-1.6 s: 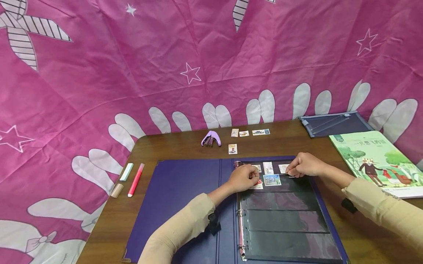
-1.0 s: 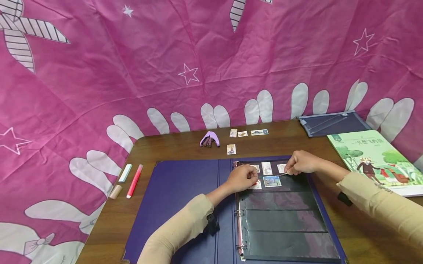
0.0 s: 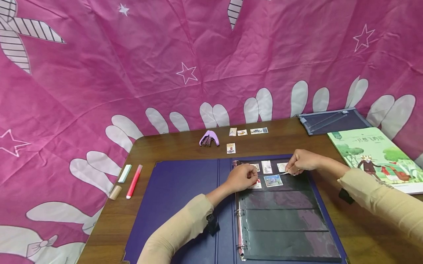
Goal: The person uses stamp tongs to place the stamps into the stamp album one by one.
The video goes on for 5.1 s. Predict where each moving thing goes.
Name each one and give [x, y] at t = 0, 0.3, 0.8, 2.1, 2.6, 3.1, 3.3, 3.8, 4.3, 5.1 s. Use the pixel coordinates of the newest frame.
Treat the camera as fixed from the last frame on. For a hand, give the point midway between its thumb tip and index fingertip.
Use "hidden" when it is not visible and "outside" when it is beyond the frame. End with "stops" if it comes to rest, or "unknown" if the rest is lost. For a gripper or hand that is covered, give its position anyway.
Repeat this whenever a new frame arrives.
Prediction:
metal stamp tongs: [284, 174] [283, 176] [283, 176] [256, 146] [239, 144] [238, 145] [238, 146] [253, 139] [288, 155] [296, 169]
upright stamp with a figure: [231, 148] [231, 148] [231, 148] [231, 148] [231, 148] [229, 149] [231, 151] [245, 146] [278, 161] [288, 175]
right hand: [287, 174] [287, 175] [286, 175] [257, 146] [239, 145] [238, 146] [239, 146] [255, 140] [290, 156] [299, 168]

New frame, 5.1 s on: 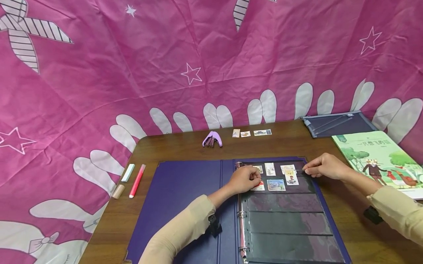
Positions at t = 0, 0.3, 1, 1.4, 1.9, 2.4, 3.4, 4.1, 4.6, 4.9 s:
metal stamp tongs: [299, 172] [300, 174] [299, 173] [301, 174] [301, 175] [294, 152] [274, 132] [274, 131] [278, 129] [280, 126]
right hand: [303, 171] [303, 174] [301, 173] [303, 174] [304, 175] [296, 153] [276, 132] [275, 132] [280, 130] [283, 127]

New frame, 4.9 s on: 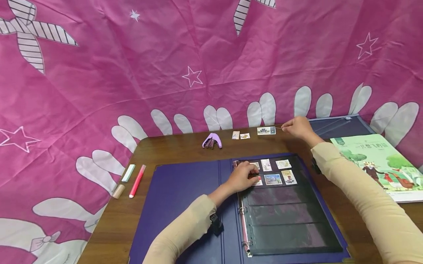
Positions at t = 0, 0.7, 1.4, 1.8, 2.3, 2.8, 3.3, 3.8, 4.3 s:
metal stamp tongs: [279, 128] [278, 153] [283, 171] [282, 179] [279, 184] [279, 184] [280, 185] [279, 186] [277, 187]
long panoramic stamp: [266, 131] [264, 157] [268, 177] [268, 185] [266, 192] [265, 191] [266, 192] [266, 193] [264, 195]
left hand: [257, 178] [262, 199] [262, 195] [257, 192] stops
right hand: [282, 129] [282, 153] [286, 173] [283, 179] [282, 184] [280, 185] stops

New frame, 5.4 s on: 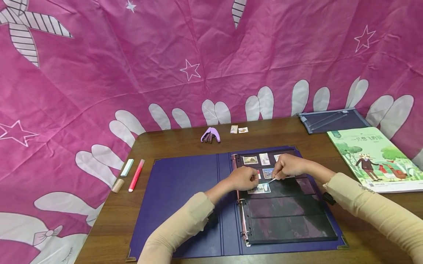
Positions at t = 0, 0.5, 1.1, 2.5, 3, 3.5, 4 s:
metal stamp tongs: [272, 180] [270, 179] [255, 126] [252, 128] [265, 121] [279, 145] [289, 169]
small white stamp with orange picture: [243, 130] [243, 130] [243, 130] [242, 129] [254, 122] [268, 147] [278, 174]
right hand: [274, 179] [272, 174] [256, 127] [253, 129] [268, 123] [283, 146] [292, 168]

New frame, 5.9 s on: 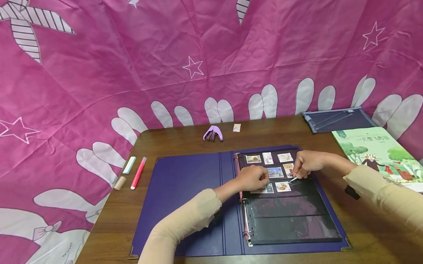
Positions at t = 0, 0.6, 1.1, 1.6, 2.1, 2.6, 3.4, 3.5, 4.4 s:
metal stamp tongs: [293, 180] [292, 178] [267, 143] [248, 122] [244, 125] [243, 127] [243, 124] [243, 122] [259, 114]
pale cream upright stamp: [237, 128] [237, 128] [237, 128] [237, 128] [237, 128] [236, 129] [235, 127] [236, 126] [249, 117]
right hand: [296, 179] [295, 175] [270, 142] [249, 123] [246, 126] [245, 126] [245, 124] [246, 123] [261, 114]

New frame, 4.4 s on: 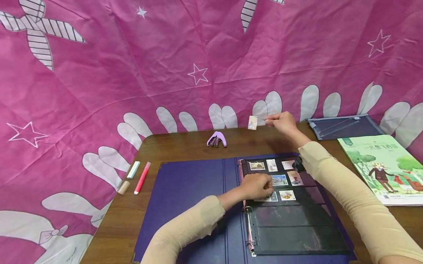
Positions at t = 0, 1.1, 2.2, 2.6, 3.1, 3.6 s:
metal stamp tongs: [262, 120] [308, 170] [314, 184] [314, 185] [315, 186] [314, 159]
pale cream upright stamp: [252, 122] [301, 178] [307, 192] stops
right hand: [265, 120] [311, 171] [318, 185] [318, 185] [318, 186] [318, 162]

